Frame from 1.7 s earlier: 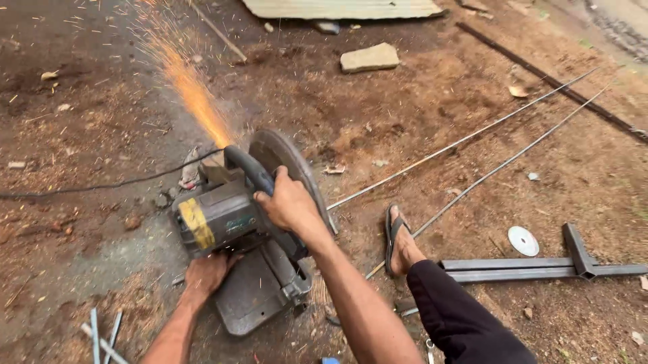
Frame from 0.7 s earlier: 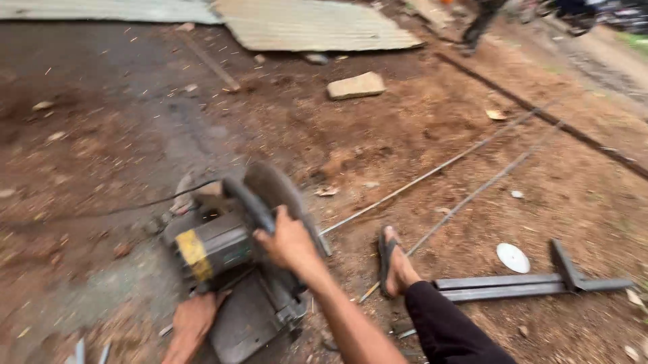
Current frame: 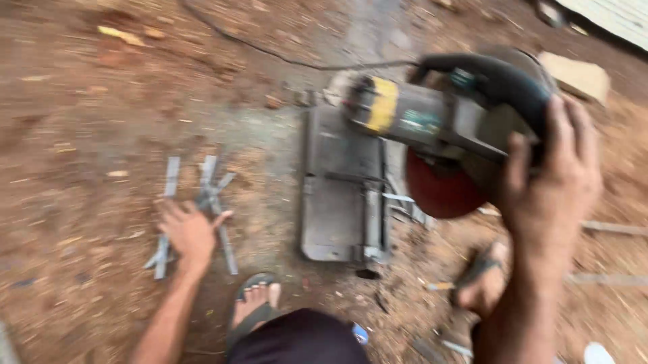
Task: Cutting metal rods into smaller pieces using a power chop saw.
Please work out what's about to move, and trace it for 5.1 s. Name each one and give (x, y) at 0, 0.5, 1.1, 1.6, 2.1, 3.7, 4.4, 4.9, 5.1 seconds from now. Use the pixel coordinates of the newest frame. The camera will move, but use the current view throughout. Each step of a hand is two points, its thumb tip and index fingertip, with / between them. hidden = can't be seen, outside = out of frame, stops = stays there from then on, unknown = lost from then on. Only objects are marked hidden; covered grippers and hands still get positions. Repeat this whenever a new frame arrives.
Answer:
chop saw with red disc: (468, 123) (473, 101) (473, 101) (473, 101) (473, 101) (421, 94) (382, 157) (380, 158) (375, 157)
long metal rod: (597, 226) (597, 226) (543, 223) (477, 213) (411, 217) (487, 205) (540, 219) (537, 213) (538, 214)
short dark metal bar: hidden (192, 197) (182, 196) (281, 192) (300, 196) (314, 183) (309, 187) stops
left hand: (229, 214)/(183, 205) (193, 235)/(170, 226) (168, 231)/(159, 235) (273, 202)/(284, 185) (307, 203)/(294, 202) (335, 187)/(310, 188) (329, 193)/(301, 196) (328, 193)/(301, 196) (328, 191)/(305, 191)
right hand: (520, 136)/(558, 97) (494, 217)/(491, 217) (439, 216)/(435, 217) (323, 194)/(319, 193) (322, 204)/(322, 193) (473, 22)/(476, 16) (409, 152)/(421, 143) (408, 157)/(428, 146) (405, 158)/(426, 147)

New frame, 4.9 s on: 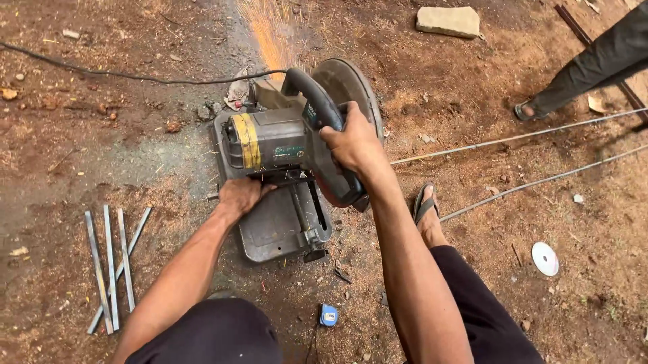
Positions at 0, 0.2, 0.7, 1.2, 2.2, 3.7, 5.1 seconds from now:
chop saw with red disc: (312, 140) (308, 141) (307, 140) (308, 140) (307, 140) (342, 60) (342, 60)
long metal rod: (466, 148) (466, 148) (462, 150) (453, 150) (450, 152) (445, 155) (372, 178)
short dark metal bar: (253, 189) (250, 190) (248, 189) (250, 188) (250, 189) (155, 281) (243, 206)
left hand: (275, 191)/(249, 202) (274, 188)/(252, 195) (274, 188)/(249, 199) (275, 188)/(251, 197) (275, 189)/(251, 200) (146, 302)/(137, 302) (252, 212)/(237, 212)
right hand: (324, 130)/(341, 114) (323, 133)/(342, 116) (323, 135)/(342, 119) (324, 135)/(341, 117) (324, 137)/(343, 119) (416, 175)/(413, 176) (265, 204)/(260, 194)

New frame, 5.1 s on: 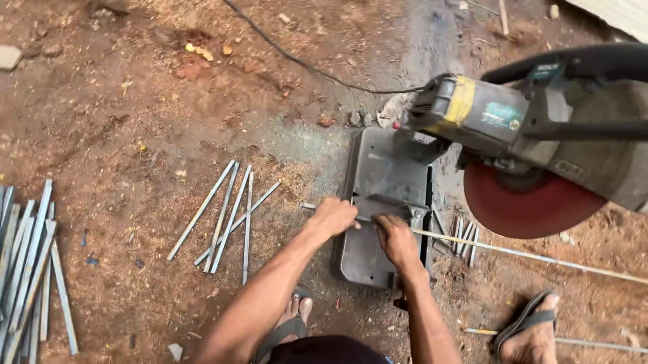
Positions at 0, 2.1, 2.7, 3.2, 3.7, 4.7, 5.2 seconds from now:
chop saw with red disc: (542, 126) (479, 126) (437, 174) (437, 177) stops
long metal rod: (486, 246) (518, 240) (590, 250) (590, 247) (604, 250) (605, 250) (596, 247)
short dark metal bar: (354, 216) (348, 206) stops
left hand: (358, 225)/(344, 219) (371, 214)/(345, 210) stops
right hand: (378, 224)/(376, 213) (537, 69)/(540, 62) (464, 172)/(474, 172) (460, 171)/(479, 170) (460, 176)/(481, 172) (460, 182)/(481, 177) (462, 182)/(481, 176)

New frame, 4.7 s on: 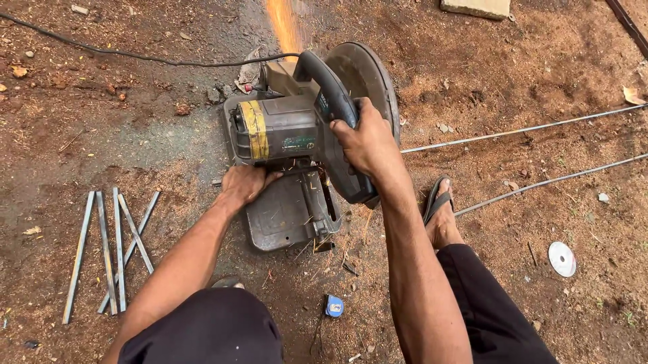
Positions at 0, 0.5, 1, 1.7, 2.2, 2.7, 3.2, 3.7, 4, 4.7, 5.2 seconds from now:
chop saw with red disc: (320, 126) (319, 127) (322, 128) (335, 127) (361, 36) stops
long metal rod: (471, 140) (462, 141) (459, 141) (471, 150) (471, 150) (469, 145) (377, 156) (384, 153) (392, 153) (383, 155) (382, 158)
short dark metal bar: (257, 176) (257, 177) (259, 178) (235, 209) (135, 262) (78, 292) (120, 244) (171, 209) (244, 180) (261, 180) (266, 182)
left hand: (281, 175)/(256, 184) (282, 178)/(257, 187) (282, 179)/(256, 190) (240, 216)/(224, 220) (144, 267)/(103, 274) (99, 308)/(50, 319) (121, 255)/(101, 248) (173, 215)/(171, 202) (248, 180)/(247, 169) (268, 184)/(258, 186) (273, 183)/(267, 186)
right hand: (336, 124)/(356, 110) (334, 124)/(353, 110) (336, 123)/(355, 109) (353, 121)/(373, 103) (482, 171)/(468, 157) (399, 147)/(395, 153) (325, 166)/(322, 167) (278, 172)/(281, 174) (289, 172)/(291, 174) (279, 180)/(279, 170) (282, 182)/(278, 175)

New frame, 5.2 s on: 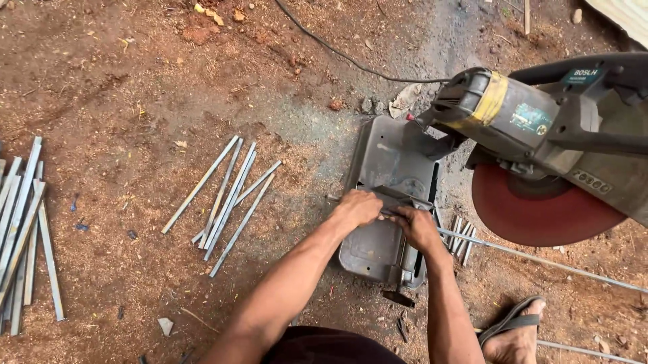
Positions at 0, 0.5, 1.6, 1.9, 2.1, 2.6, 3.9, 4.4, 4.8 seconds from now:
chop saw with red disc: (567, 136) (567, 136) (567, 136) (567, 136) (543, 124) (469, 131) (447, 174) (442, 176) (440, 178)
long metal rod: (506, 250) (518, 253) (518, 254) (603, 258) (563, 244) outside (627, 276) (614, 275) (611, 277)
short dark metal bar: (375, 210) (375, 207) (374, 211) (370, 192) (371, 192) (362, 186) (347, 189) stops
left hand: (381, 214)/(371, 214) (387, 221)/(360, 217) (389, 222)/(367, 212) (383, 212)/(363, 208) (388, 207)/(370, 199) (360, 190)/(368, 189) (365, 200)/(337, 196) (367, 200)/(338, 196) (357, 194)/(342, 190)
right hand: (392, 219)/(390, 210) (392, 218)/(389, 212) (393, 219)/(391, 210) (503, 181)/(504, 172) (587, 97)/(584, 88) (563, 80)/(562, 78) (482, 171)/(502, 152) (478, 179)/(500, 166) (472, 182)/(496, 169)

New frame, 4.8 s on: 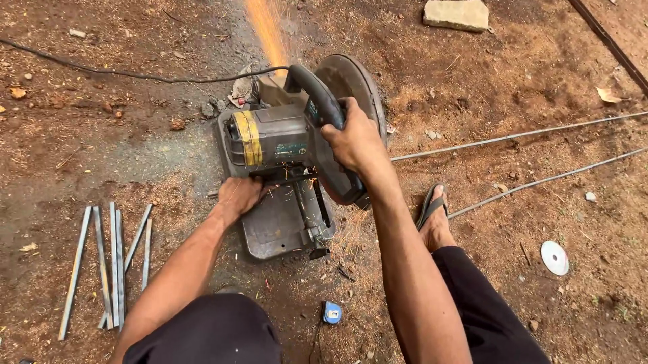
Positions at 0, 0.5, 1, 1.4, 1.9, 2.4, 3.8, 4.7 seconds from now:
chop saw with red disc: (312, 136) (311, 139) (310, 139) (310, 139) (310, 139) (312, 141) (348, 63) (348, 63)
long metal rod: (466, 146) (465, 149) (461, 148) (457, 148) (456, 148) (485, 145) (441, 171) (365, 177)
short dark metal bar: (253, 186) (253, 187) (253, 189) (252, 189) (251, 189) (256, 194) (127, 299) (234, 204)
left hand: (265, 186)/(251, 190) (272, 190)/(251, 199) (275, 191)/(252, 196) (274, 191)/(252, 196) (273, 193)/(253, 194) (270, 189)/(252, 199) (120, 319)/(110, 312) (254, 205)/(243, 208)
right hand: (326, 130)/(342, 106) (326, 133)/(343, 108) (326, 136)/(344, 111) (325, 138)/(346, 112) (325, 138)/(344, 112) (330, 146)/(348, 121) (379, 185)/(373, 188) (267, 204)/(265, 188)

